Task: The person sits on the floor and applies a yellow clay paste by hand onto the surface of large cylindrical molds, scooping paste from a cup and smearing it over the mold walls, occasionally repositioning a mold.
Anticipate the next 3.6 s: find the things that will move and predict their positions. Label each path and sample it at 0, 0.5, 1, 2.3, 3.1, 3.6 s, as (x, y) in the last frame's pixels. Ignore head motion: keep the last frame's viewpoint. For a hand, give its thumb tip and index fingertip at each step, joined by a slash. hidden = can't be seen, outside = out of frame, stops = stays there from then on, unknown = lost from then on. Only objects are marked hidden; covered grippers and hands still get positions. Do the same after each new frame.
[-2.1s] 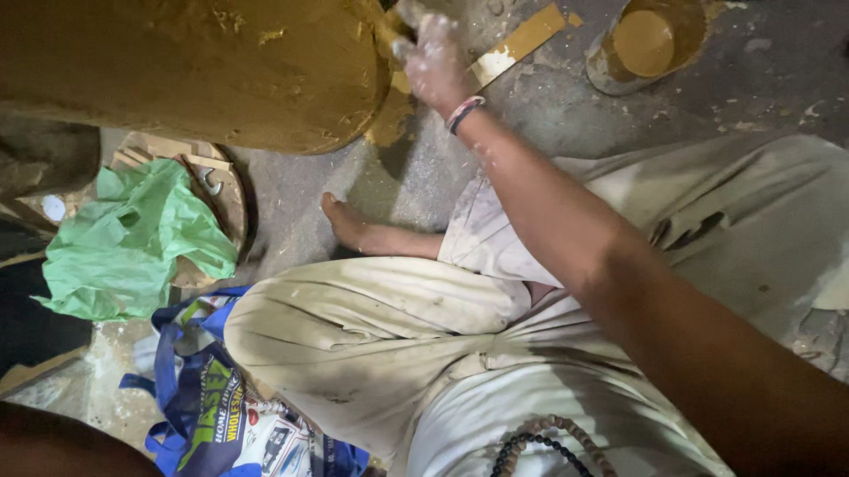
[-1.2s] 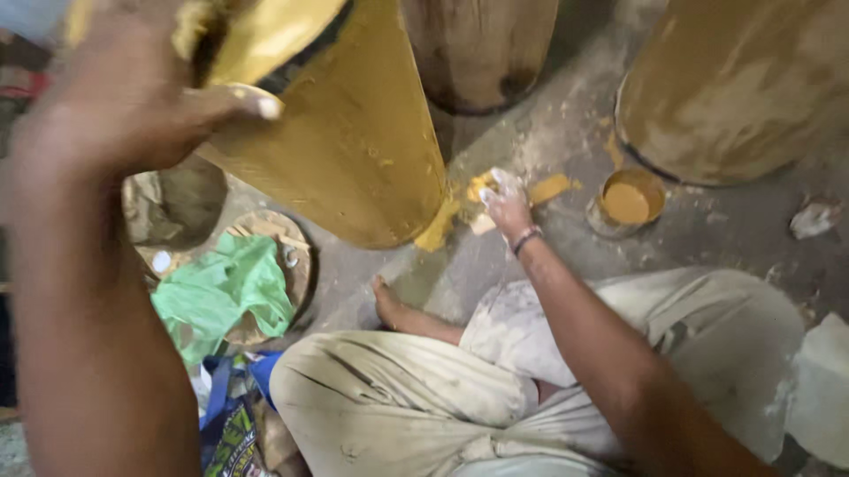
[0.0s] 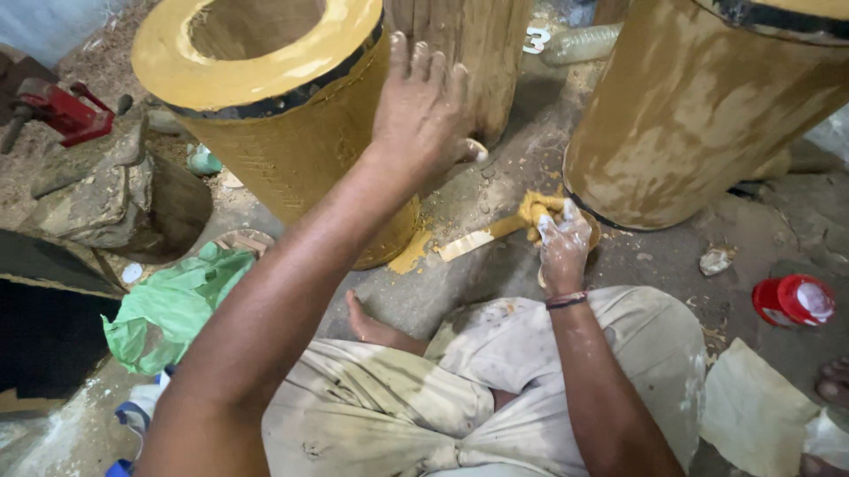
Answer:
small rag soaked in yellow paste: (539, 211) (550, 212) (561, 218) (554, 223) (592, 220) hidden
left hand: (484, 143)/(459, 50) (507, 194)/(492, 109) (508, 263)/(493, 210) (451, 318)/(427, 265) (326, 300)/(302, 270) (281, 290)/(279, 277)
right hand: (537, 215)/(537, 204) (546, 220)/(547, 207) (564, 224)/(562, 211) (559, 227)/(558, 217) (607, 226)/(598, 205) (580, 241)/(581, 239)

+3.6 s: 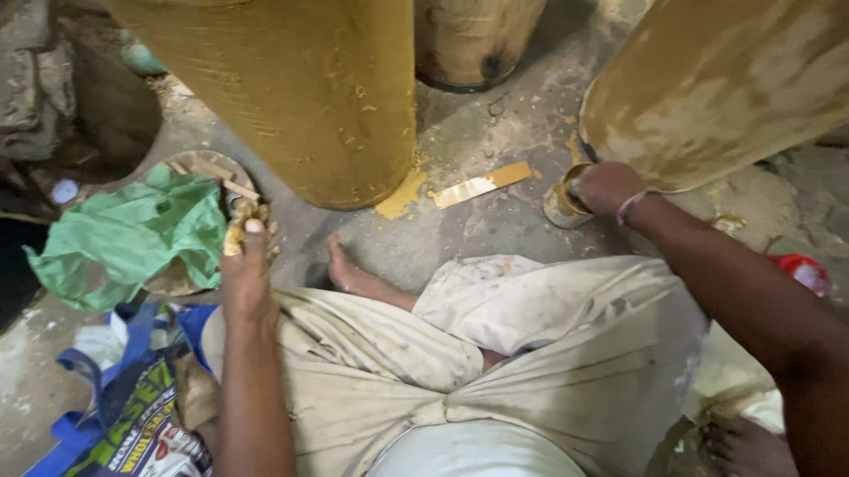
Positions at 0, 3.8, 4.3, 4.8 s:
large yellow-coated cylindrical mold with black rim: (292, 86) (281, 54) (237, 40) (237, 40)
small rag soaked in yellow paste: hidden (609, 180) (640, 118) outside
left hand: (253, 224)/(251, 208) outside (165, 206)/(169, 204) (179, 185)/(178, 172)
right hand: (583, 194)/(584, 192) (624, 188)/(616, 175) (655, 119)/(645, 112) outside

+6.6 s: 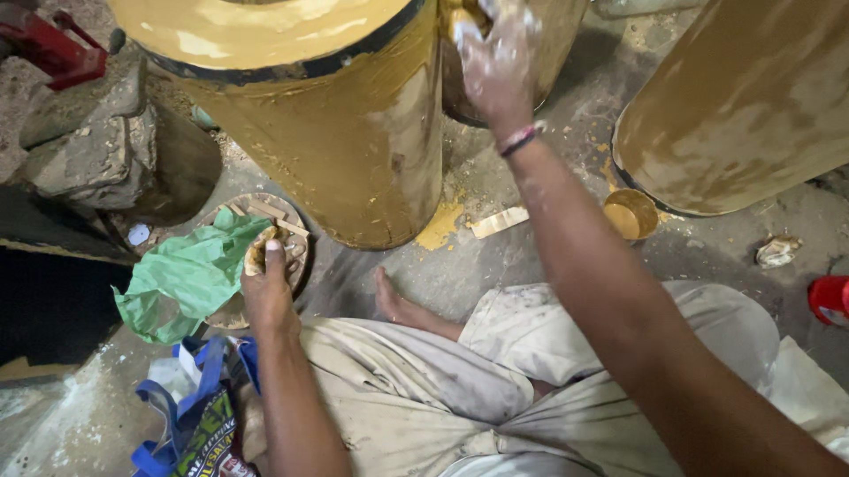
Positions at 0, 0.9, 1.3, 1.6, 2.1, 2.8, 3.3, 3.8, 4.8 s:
small rag soaked in yellow paste: (460, 19) (435, 46) (421, 62) (446, 96) (396, 115) (394, 108) (402, 167) (444, 117) (467, 74)
left hand: (273, 244)/(272, 232) (284, 246)/(278, 235) (292, 244)/(289, 234) (293, 243)/(291, 232) (303, 243)/(299, 233) (308, 245)/(299, 232) stops
right hand: (465, 39)/(468, 17) (469, 9)/(479, 21) (423, 91)/(446, 60) (440, 111)/(451, 91) (396, 134)/(403, 114) (397, 148)/(402, 136) (405, 181)/(411, 172) (454, 151)/(487, 130) (468, 105)/(499, 73)

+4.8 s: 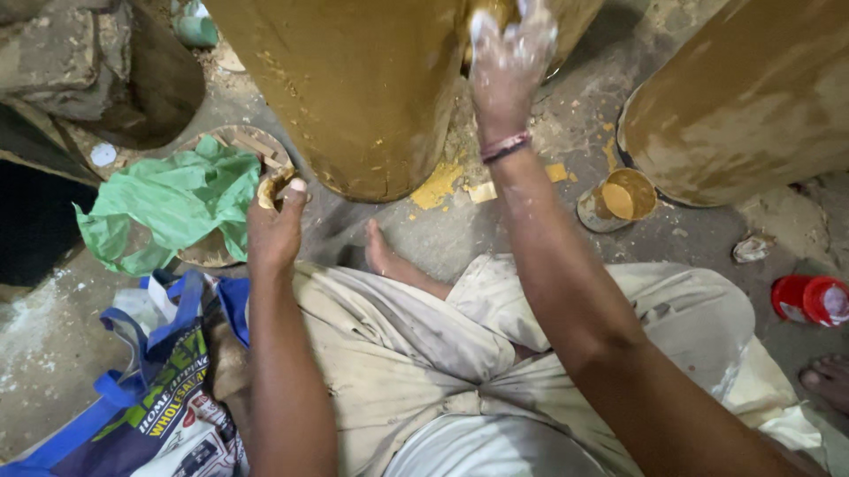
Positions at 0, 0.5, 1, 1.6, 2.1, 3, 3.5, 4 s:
small rag soaked in yellow paste: (488, 19) (479, 52) (470, 82) (458, 15) (465, 40) outside outside outside
left hand: (301, 184)/(293, 171) (305, 185)/(296, 172) (305, 188)/(297, 175) (305, 187)/(297, 173) (309, 188)/(301, 175) (322, 201)/(305, 184) (339, 211)/(323, 189) (331, 206)/(316, 184)
right hand: (484, 55)/(523, 22) (487, 64)/(532, 37) (460, 104)/(496, 77) (451, 66)/(467, 48) (462, 50)/(473, 33) outside (481, 10)/outside outside

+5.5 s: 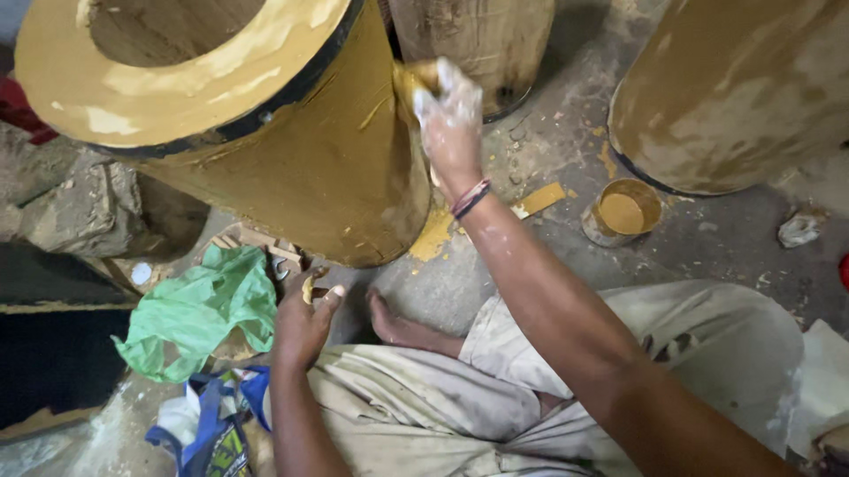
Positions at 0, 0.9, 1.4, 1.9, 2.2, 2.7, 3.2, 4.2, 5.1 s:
small rag soaked in yellow paste: (414, 83) (382, 155) (411, 78) (425, 100) (400, 119) (421, 133) (427, 131) (397, 170) (386, 206)
right hand: (420, 97)/(439, 73) (391, 164)/(404, 140) (419, 103)/(429, 81) (421, 105)/(424, 88) (412, 141)/(419, 123) (422, 140)/(442, 118) (422, 113)/(431, 97) (398, 190)/(408, 171) (392, 221)/(397, 195)

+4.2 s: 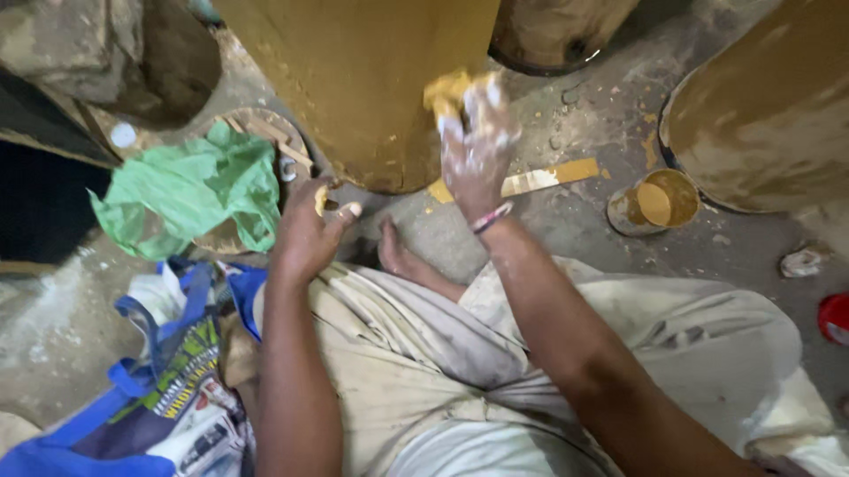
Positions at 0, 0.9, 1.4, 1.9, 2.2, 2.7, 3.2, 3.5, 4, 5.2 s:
small rag soaked in yellow paste: (450, 93) (427, 128) (457, 142) (450, 148) (452, 156) (440, 189) (394, 183) (413, 175) (442, 189) (461, 210)
left hand: (355, 209)/(332, 177) (361, 204)/(334, 171) (361, 204)/(336, 170) (362, 203)/(337, 170) (356, 194)/(332, 162) (418, 209)/(405, 174) (399, 198)/(390, 182) (413, 189)/(398, 165) (441, 207)/(438, 177) (455, 215)/(455, 189)
right hand: (444, 115)/(461, 97) (428, 147)/(442, 120) (455, 162)/(464, 129) (467, 143)/(457, 127) (470, 166)/(469, 127) (456, 211)/(464, 141) (447, 224)/(459, 142) (466, 228)/(489, 151) (476, 224)/(500, 158) (592, 208)/(565, 149)

